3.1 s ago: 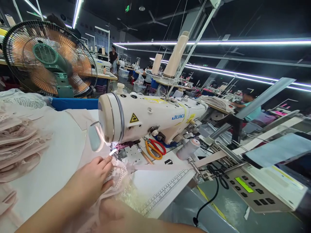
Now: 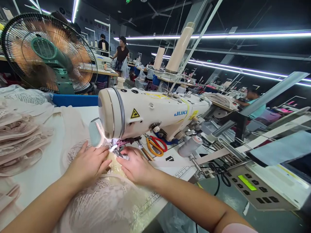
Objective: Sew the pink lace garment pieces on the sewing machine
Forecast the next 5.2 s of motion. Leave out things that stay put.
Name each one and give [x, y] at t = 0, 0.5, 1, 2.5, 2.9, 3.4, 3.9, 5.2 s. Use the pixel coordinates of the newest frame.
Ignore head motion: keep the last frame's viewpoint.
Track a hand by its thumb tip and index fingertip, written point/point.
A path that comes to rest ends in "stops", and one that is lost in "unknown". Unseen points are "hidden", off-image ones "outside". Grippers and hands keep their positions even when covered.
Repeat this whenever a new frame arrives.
pink lace garment piece: [102, 191] [103, 184] [93, 186] [107, 184] [106, 181] [105, 176] [102, 167] [104, 175]
left hand: [109, 159]/[109, 155] [115, 173]/[114, 178] [108, 160]/[101, 166] [109, 158]/[107, 153] [106, 152]/[105, 150] [107, 191]/[101, 157] [95, 177]/[93, 149] [92, 147]/[89, 143]
right hand: [121, 167]/[117, 160] [131, 166]/[123, 162] [123, 214]/[120, 181] [122, 173]/[120, 171] [120, 168]/[118, 162] [126, 176]/[124, 174] [124, 172]/[120, 166] [123, 172]/[121, 168]

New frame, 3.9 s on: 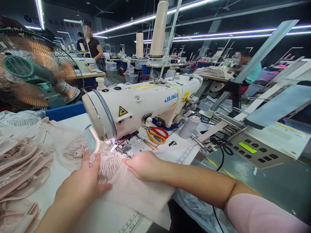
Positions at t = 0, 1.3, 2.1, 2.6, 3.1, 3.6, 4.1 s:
pink lace garment piece: [109, 170] [113, 176] [112, 163] [110, 159] [103, 156] [104, 155] [103, 152]
left hand: [105, 179]/[97, 155] [95, 154]/[91, 150] [123, 185]/[129, 171] [116, 181]/[122, 175] [123, 178]/[126, 175] [124, 180]/[127, 169] [118, 170]/[121, 161]
right hand: [131, 168]/[127, 164] [130, 168]/[128, 166] [137, 178]/[134, 171] [141, 179]/[136, 173] [137, 176]/[133, 171] [134, 173]/[129, 166] [137, 171]/[123, 155]

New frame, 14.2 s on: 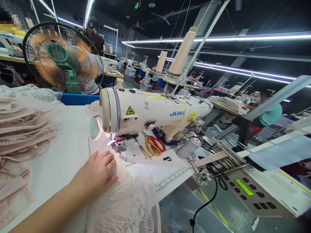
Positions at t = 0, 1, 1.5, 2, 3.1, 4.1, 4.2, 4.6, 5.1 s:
pink lace garment piece: [121, 197] [114, 181] [114, 177] [111, 181] [107, 184] [101, 189] [101, 188] [98, 189] [95, 186]
left hand: [115, 176]/[116, 165] [116, 166]/[118, 166] [115, 167]/[116, 158] [103, 173]/[116, 165] [113, 171]/[115, 156] [107, 169]/[115, 169] [103, 169]/[115, 167] [99, 166]/[115, 161] [99, 157]/[111, 156]

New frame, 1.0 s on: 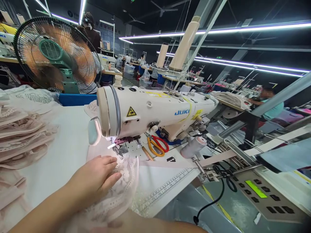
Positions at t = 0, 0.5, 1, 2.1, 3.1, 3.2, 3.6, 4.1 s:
pink lace garment piece: [116, 188] [116, 183] [113, 186] [109, 190] [103, 195] [103, 194] [99, 195] [96, 192]
left hand: [118, 171]/[119, 169] [117, 171]/[118, 161] [105, 178]/[118, 168] [114, 176]/[116, 158] [108, 174]/[117, 173] [104, 173]/[117, 171] [100, 170]/[116, 164] [99, 160]/[112, 158]
right hand: outside [85, 228]/outside [120, 223]/[119, 220] [130, 177]/[129, 178] [124, 167]/[126, 169] [123, 165]/[125, 167] [123, 164]/[124, 165] [125, 166]/[121, 164]

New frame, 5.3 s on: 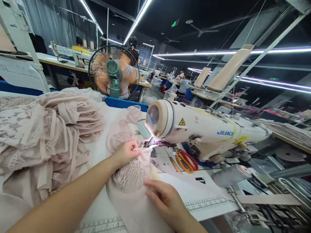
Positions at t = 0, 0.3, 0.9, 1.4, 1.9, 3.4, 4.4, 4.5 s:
pink lace garment piece: [130, 173] [131, 173] [135, 175] [140, 175] [139, 175] [137, 169] [136, 154] [136, 153]
left hand: [140, 153]/[134, 151] [139, 152]/[132, 151] [136, 158]/[138, 162] [143, 157]/[142, 158] [145, 155]/[142, 157] [137, 153]/[137, 156] [130, 155]/[134, 139] [130, 153]/[134, 138]
right hand: [147, 189]/[144, 182] [145, 183]/[143, 174] [150, 181]/[154, 189] [155, 179]/[153, 179] [154, 179]/[155, 180] [151, 166]/[151, 165] [151, 168]/[148, 155] [150, 169]/[148, 157]

